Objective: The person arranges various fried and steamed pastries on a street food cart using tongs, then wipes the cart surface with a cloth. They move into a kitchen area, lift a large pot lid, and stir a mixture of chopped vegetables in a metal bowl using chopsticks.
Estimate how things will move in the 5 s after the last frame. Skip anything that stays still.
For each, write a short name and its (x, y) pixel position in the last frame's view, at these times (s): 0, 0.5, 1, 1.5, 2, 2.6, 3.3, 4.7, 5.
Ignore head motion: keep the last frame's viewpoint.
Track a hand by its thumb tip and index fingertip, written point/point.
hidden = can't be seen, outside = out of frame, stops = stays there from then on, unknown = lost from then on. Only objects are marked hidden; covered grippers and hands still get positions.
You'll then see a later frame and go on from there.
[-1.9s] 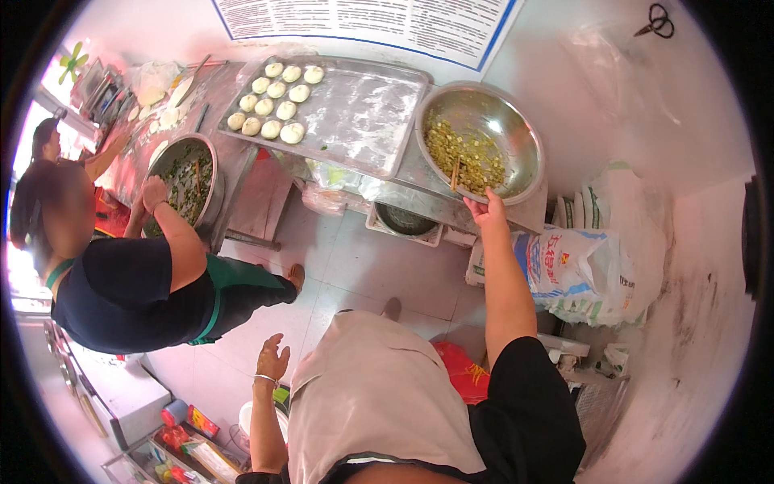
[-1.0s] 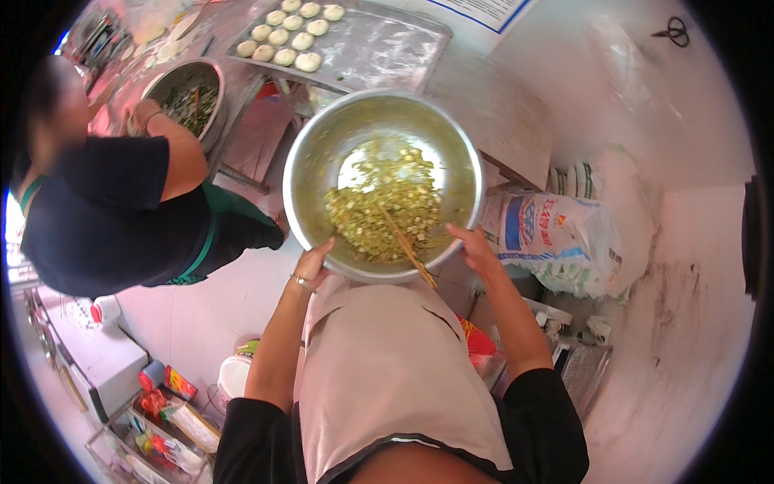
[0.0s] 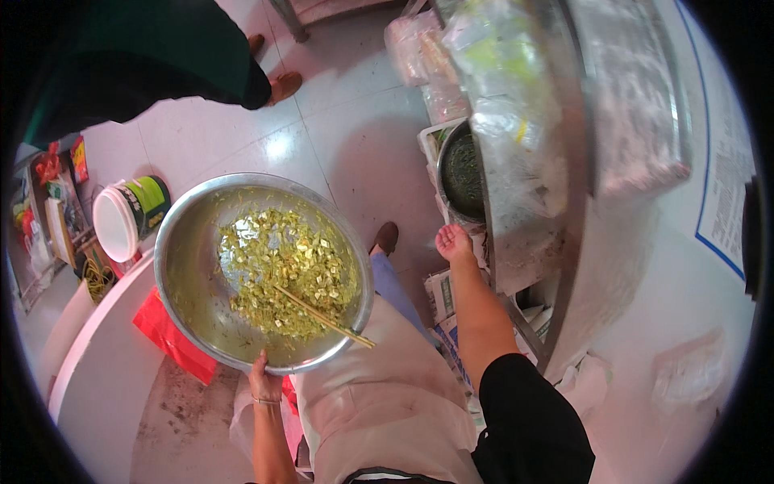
large steel bowl of chopped vegetables: (264, 273) (268, 274) (252, 280) (251, 321) (255, 338) (259, 324) (261, 322) (227, 312) (227, 312)
pair of wooden chopsticks: (324, 317) (325, 318) (312, 325) (322, 353) (329, 342) (333, 319) (330, 311) hidden hidden
small steel bowl with green scraps: (463, 172) (472, 187) (428, 235) (406, 260) (370, 191) (427, 157) (467, 193) (521, 110) (516, 107)
left hand: (262, 354)/(265, 346) (269, 361)/(276, 357) (270, 348)/(273, 346) (272, 332)/(274, 322) (281, 333)/(277, 317) (278, 324)/(272, 311) (265, 320)/(265, 315) (262, 304)/(262, 272) (444, 165)/(431, 143)
right hand: (455, 223)/(448, 225) (470, 222)/(460, 216) (448, 275)/(441, 274) (406, 272)/(405, 271) (365, 219)/(366, 217) (447, 195)/(447, 194) (472, 231)/(471, 229) (540, 177)/(539, 175) (539, 171)/(537, 169)

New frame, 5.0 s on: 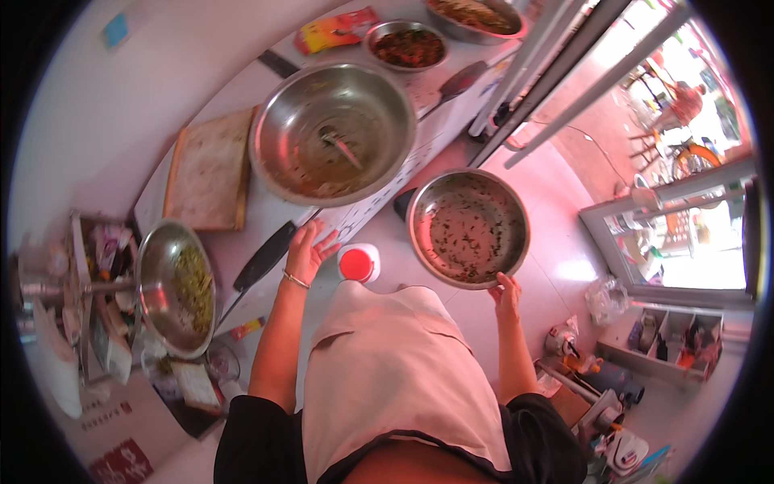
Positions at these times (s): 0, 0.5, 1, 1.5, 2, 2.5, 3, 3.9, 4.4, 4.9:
pair of wooden chopsticks: hidden hidden hidden (201, 285) (201, 285) (201, 285) (203, 284) (204, 274) stops
small steel bowl with green scraps: (469, 229) (477, 227) (362, 140) (354, 134) stops
large empty steel bowl with a spoon: (334, 134) (323, 130) (192, 129) (274, 114) (301, 107) stops
square wooden tray: (209, 171) (209, 171) (209, 171) (209, 171) (209, 171) (209, 171) (187, 180) (116, 349) (203, 437) (179, 398)
left hand: (308, 230)/(317, 228) (290, 203)/(291, 196) (173, 231)/(176, 225) (247, 182)/(251, 183) (290, 192)/(296, 190) (238, 339)/(239, 333) (206, 339)/(210, 337) (222, 368)/(222, 359) (306, 467)/(309, 464) (344, 470)/(347, 466)
right hand: (501, 276)/(500, 275) (508, 280)/(507, 274) (408, 174)/(404, 175) (401, 198)/(394, 200) (447, 234)/(442, 234) (280, 200)/(287, 199) (240, 169)/(247, 169) (141, 287)/(136, 280) (211, 390)/(211, 386) (201, 385)/(203, 380)

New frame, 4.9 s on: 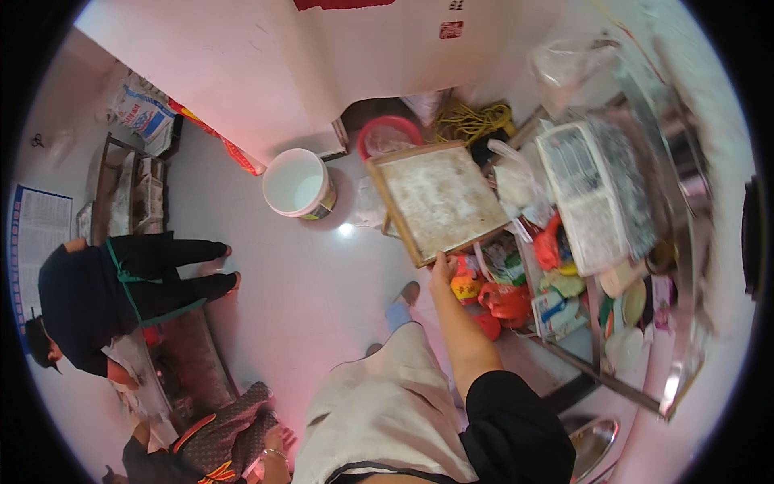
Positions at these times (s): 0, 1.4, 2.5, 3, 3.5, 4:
pair of wooden chopsticks: (545, 483) (545, 483) (540, 458) outside outside outside
left hand: (278, 424)/(280, 423) (324, 260)/(328, 248) (499, 435)/(503, 423) (481, 398)/(485, 390) (429, 376)/(425, 371) (480, 460)/(484, 454)
right hand: (440, 252)/(443, 257) (367, 447)/(366, 444) outside outside outside outside

